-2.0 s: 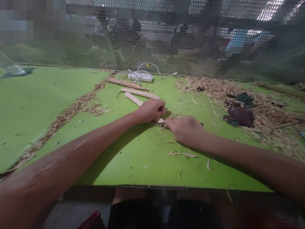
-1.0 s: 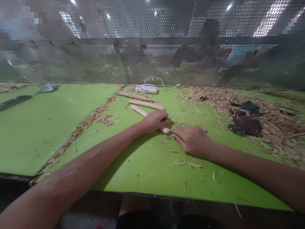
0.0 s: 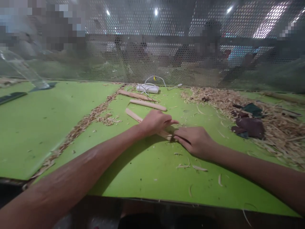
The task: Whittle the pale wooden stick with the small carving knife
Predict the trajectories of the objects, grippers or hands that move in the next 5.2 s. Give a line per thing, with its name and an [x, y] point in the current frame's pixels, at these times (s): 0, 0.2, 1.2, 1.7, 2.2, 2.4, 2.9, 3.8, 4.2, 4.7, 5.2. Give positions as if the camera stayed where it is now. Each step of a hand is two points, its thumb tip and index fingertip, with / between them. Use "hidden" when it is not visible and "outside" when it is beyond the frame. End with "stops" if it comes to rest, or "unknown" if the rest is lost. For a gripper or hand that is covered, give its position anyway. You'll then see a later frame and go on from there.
small carving knife: [185, 135] [185, 136] [183, 137] [182, 136] [185, 135] [179, 134] [173, 130] [164, 130] [160, 130] [161, 132] [161, 133]
left hand: [176, 121]/[163, 126] [176, 121]/[163, 126] [174, 119]/[164, 126] [173, 116]/[164, 124] [174, 117]/[162, 125] [173, 118]/[160, 124] [161, 126]/[158, 129] [159, 122]/[158, 124] [160, 121]/[159, 125] [160, 123]/[156, 124] [164, 123]/[157, 124]

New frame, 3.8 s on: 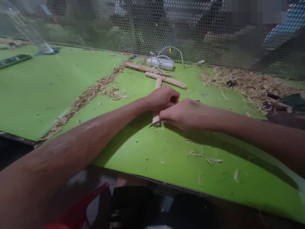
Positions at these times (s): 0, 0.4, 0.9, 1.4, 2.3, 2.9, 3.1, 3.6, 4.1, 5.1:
small carving knife: [178, 114] [174, 113] [175, 115] [174, 117] [178, 115] [175, 118] [184, 117] [177, 119] [183, 118] [175, 118]
left hand: [172, 104]/[171, 105] [173, 103]/[172, 107] [173, 105]/[169, 106] [177, 106]/[170, 106] [180, 106]/[169, 105] stops

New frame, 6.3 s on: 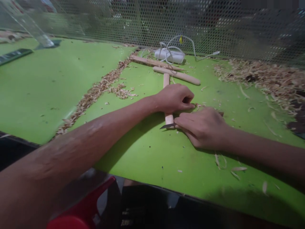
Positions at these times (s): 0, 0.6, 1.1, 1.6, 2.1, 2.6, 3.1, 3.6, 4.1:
pale wooden stick: [168, 100] [168, 100] [168, 100] [169, 92] [178, 94] [176, 102] [170, 101] [169, 101] [173, 105]
small carving knife: [191, 122] [201, 121] [202, 118] [193, 115] [224, 132] [213, 137] [206, 133] [210, 135] [236, 124]
left hand: [193, 106]/[182, 105] [193, 106]/[182, 105] [196, 99]/[182, 104] [199, 67]/[186, 87] [208, 85]/[184, 99] [204, 98]/[184, 105] [198, 99]/[182, 105] [210, 100]/[185, 109] [196, 108]/[184, 115]
right hand: [181, 125]/[181, 129] [189, 125]/[188, 130] [189, 119]/[180, 118] [173, 118]/[172, 118] [198, 134]/[192, 131] [194, 137]/[190, 134] [196, 133]/[192, 130] [191, 133]/[193, 133] [215, 127]/[208, 124]

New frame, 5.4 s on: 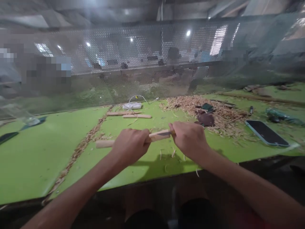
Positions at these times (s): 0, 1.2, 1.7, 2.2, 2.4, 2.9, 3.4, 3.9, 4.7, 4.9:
pale wooden stick: [134, 139] [120, 183] [121, 182] [123, 197] [112, 213] [115, 222] [111, 226] outside [114, 215] [117, 213]
small carving knife: [178, 132] [199, 123] [186, 155] [184, 172] [182, 182] [190, 190] [186, 182] [193, 141] [185, 185] [182, 183]
left hand: [144, 138]/[142, 144] [133, 173]/[135, 176] [133, 177]/[137, 173] [136, 190]/[141, 182] [135, 194]/[138, 188] [140, 198]/[140, 200] [143, 196]/[141, 197] [144, 220]/outside [135, 202]/[136, 201] [135, 202]/[136, 201]
right hand: [170, 125]/[175, 133] [185, 116]/[186, 116] [180, 154]/[178, 157] [173, 165]/[176, 175] [170, 168]/[177, 179] [175, 176]/[183, 188] [175, 171]/[181, 179] [182, 139]/[185, 148] [173, 177]/[179, 183] [175, 175]/[178, 182]

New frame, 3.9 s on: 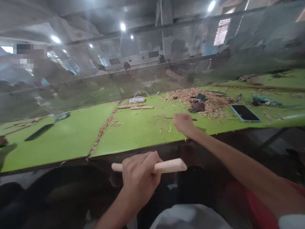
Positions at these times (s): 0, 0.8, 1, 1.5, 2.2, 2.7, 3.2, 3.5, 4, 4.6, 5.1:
pale wooden stick: [148, 167] [132, 155] [134, 155] [136, 155] [138, 157] [137, 163] [138, 163] [138, 163] [132, 163] [138, 165] [152, 189]
small carving knife: [181, 119] [172, 139] [170, 138] [171, 138] [170, 138] [183, 128] [176, 150] [176, 149] [171, 144] [189, 132] [183, 159]
left hand: [148, 151]/[147, 159] [143, 150]/[144, 151] [143, 150]/[144, 151] [146, 149]/[147, 150] [148, 153]/[149, 156] [150, 162]/[143, 173] [149, 159]/[150, 163] [147, 160]/[148, 163] [141, 158]/[142, 160] [148, 160]/[148, 164] [168, 176]/[161, 178]
right hand: [173, 118]/[176, 125] [164, 133]/[169, 139] [166, 133]/[168, 139] [163, 131]/[167, 139] [161, 130]/[167, 138] [178, 123]/[178, 127] [167, 142]/[171, 151] [166, 139]/[171, 147] [162, 134]/[166, 141] [180, 125]/[181, 132] [167, 156]/[165, 162]

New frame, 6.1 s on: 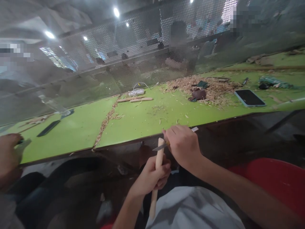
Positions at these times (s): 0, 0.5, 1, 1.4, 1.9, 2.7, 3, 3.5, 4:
pale wooden stick: [157, 176] [157, 183] [148, 185] [146, 178] [147, 176] [143, 174] [141, 173] [145, 173] [144, 174]
small carving knife: [175, 139] [169, 129] [160, 127] [171, 124] [165, 143] [160, 120] [166, 121] [166, 144] [166, 143]
left hand: [171, 162]/[163, 168] [168, 156]/[162, 165] [161, 158]/[153, 168] [158, 163]/[152, 171] [157, 166]/[153, 172] unknown
right hand: [165, 131]/[169, 139] [159, 121]/[164, 129] [159, 123]/[157, 126] [167, 122]/[168, 126] [155, 135]/[162, 144] [158, 118]/[158, 122] [163, 122]/[163, 125] [157, 140]/[160, 146] [157, 134]/[159, 141]

